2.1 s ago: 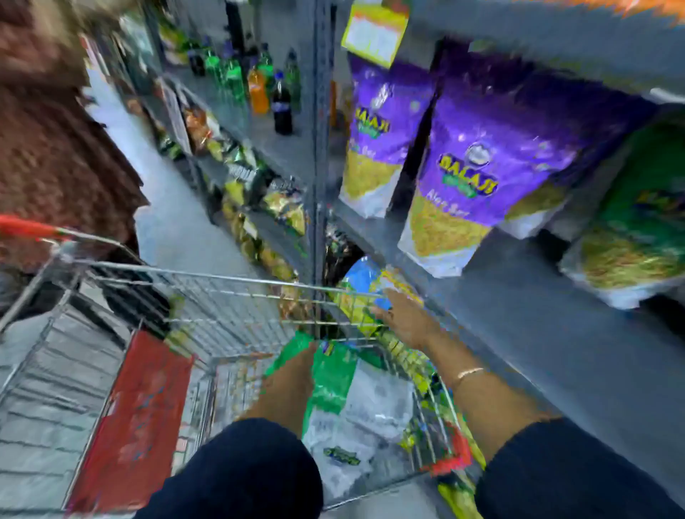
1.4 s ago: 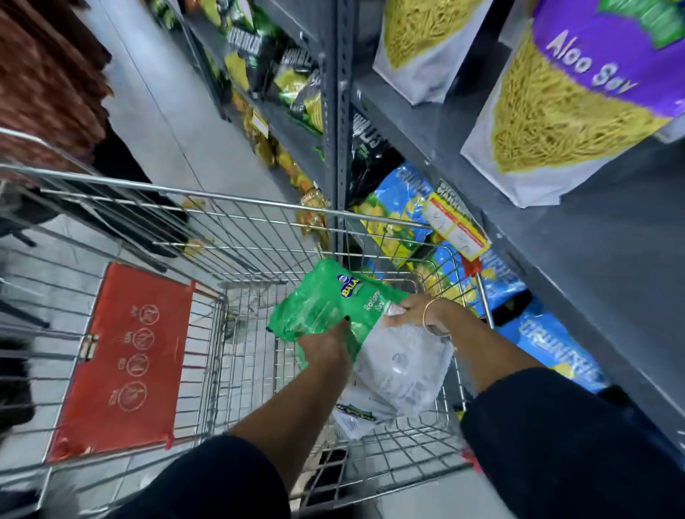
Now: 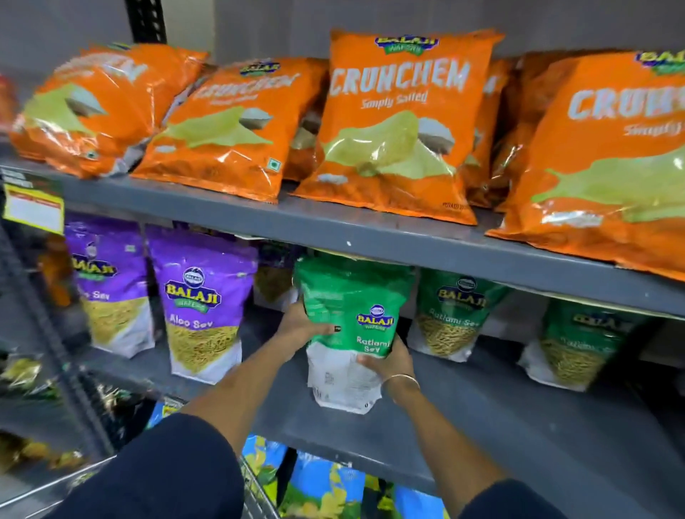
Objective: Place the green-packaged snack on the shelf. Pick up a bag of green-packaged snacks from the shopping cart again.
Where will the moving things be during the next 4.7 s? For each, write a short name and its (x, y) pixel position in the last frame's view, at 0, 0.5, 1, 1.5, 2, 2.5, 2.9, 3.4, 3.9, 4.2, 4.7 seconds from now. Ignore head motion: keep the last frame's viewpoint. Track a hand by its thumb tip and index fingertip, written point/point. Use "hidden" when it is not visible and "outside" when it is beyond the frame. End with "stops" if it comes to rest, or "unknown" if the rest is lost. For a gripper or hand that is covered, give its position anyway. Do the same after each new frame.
green Balaji Ratlami Sev bag: (348, 332) (340, 347) (358, 337) (365, 331) (394, 345) stops
green Balaji Ratlami Sev bag: outside outside outside outside outside outside outside (326, 486) (531, 387) (526, 376) (526, 394)
left hand: (335, 341)/(320, 313) (330, 368)/(324, 332) (329, 367)/(320, 331) (337, 368)/(304, 333) (115, 518)/outside outside outside (291, 433)/(272, 395) (473, 377)/(452, 352) (478, 382)/(461, 354) (491, 408)/(462, 350)
right hand: (352, 364)/(374, 343) (350, 404)/(361, 361) (361, 387)/(382, 348) (370, 412)/(389, 425) (197, 505)/(206, 494) outside outside/(193, 518) (329, 417)/(339, 387) (503, 375)/(509, 357) (502, 373)/(517, 359) (516, 437)/(507, 398)

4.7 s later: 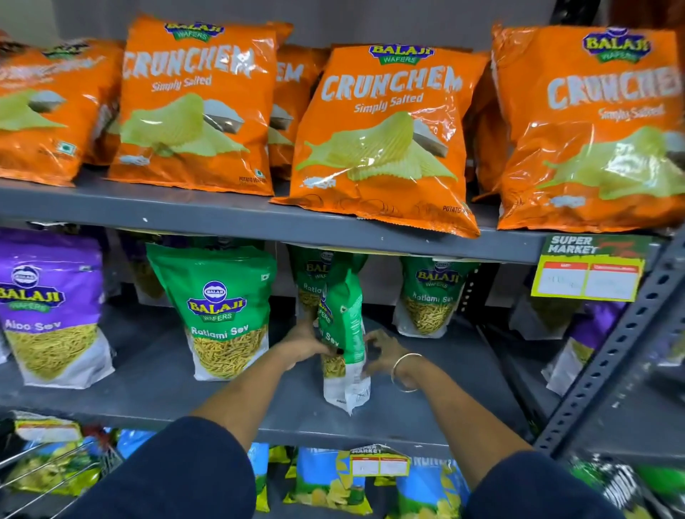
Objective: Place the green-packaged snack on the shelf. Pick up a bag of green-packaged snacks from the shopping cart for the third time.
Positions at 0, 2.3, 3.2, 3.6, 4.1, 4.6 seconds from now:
green Balaji Ratlami Sev bag: (342, 336) hidden (366, 324) stops
green Balaji Ratlami Sev bag: hidden outside (166, 405) (391, 355) (456, 341) (453, 351)
left hand: (338, 357)/(322, 314) outside (148, 459)/(114, 446) (392, 388)/(364, 368) (454, 355)/(431, 336) (445, 368)/(431, 341)
right hand: (362, 378)/(361, 349) outside (189, 463)/(206, 396) (420, 400)/(425, 356) (468, 376)/(484, 344) (476, 391)/(484, 371)

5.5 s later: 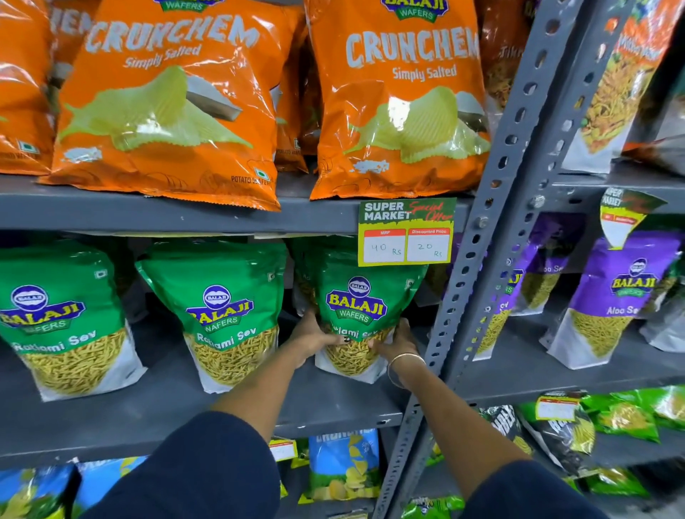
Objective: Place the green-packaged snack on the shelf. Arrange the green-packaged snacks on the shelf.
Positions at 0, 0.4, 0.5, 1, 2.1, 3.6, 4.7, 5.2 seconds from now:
green Balaji Ratlami Sev bag: (51, 319) (51, 319) (51, 319) (37, 322) outside outside stops
green Balaji Ratlami Sev bag: (223, 312) (223, 312) (223, 312) (223, 312) (223, 312) (199, 324) (188, 324) (172, 327)
left hand: (343, 342)/(321, 314) (338, 362)/(325, 355) (305, 383)/(304, 387) (46, 373)/(16, 351) outside (183, 375)/(169, 340) (162, 382)/(133, 351) (328, 357)/(304, 319)
right hand: (370, 345)/(392, 324) (365, 381)/(379, 382) (336, 398)/(360, 403) (89, 383)/(154, 330) (68, 249)/(85, 252) (168, 383)/(231, 334) (156, 242)/(213, 253) (352, 341)/(391, 326)

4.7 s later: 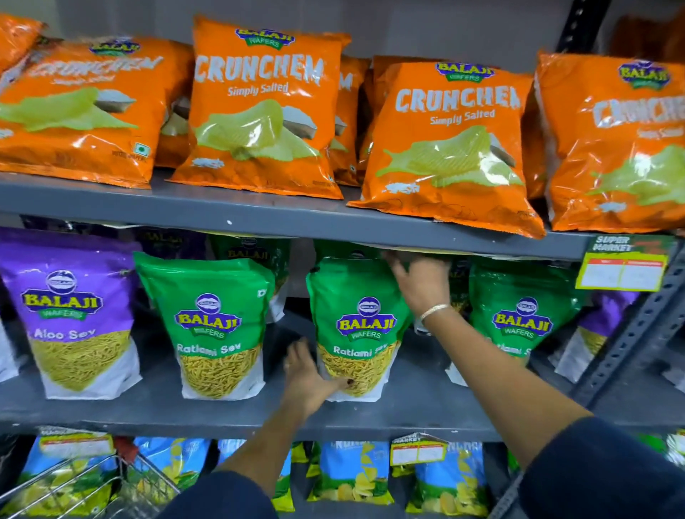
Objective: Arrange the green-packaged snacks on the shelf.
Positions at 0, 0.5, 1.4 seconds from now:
green Balaji Ratlami Sev bag: (362, 326) (343, 328) (343, 328)
green Balaji Ratlami Sev bag: (519, 321) (502, 326) (479, 332)
left hand: (344, 375)/(310, 345) (482, 367)/(448, 331) (479, 379)/(449, 348)
right hand: (381, 254)/(407, 266) (508, 355)/(532, 345) (520, 267)/(522, 269)

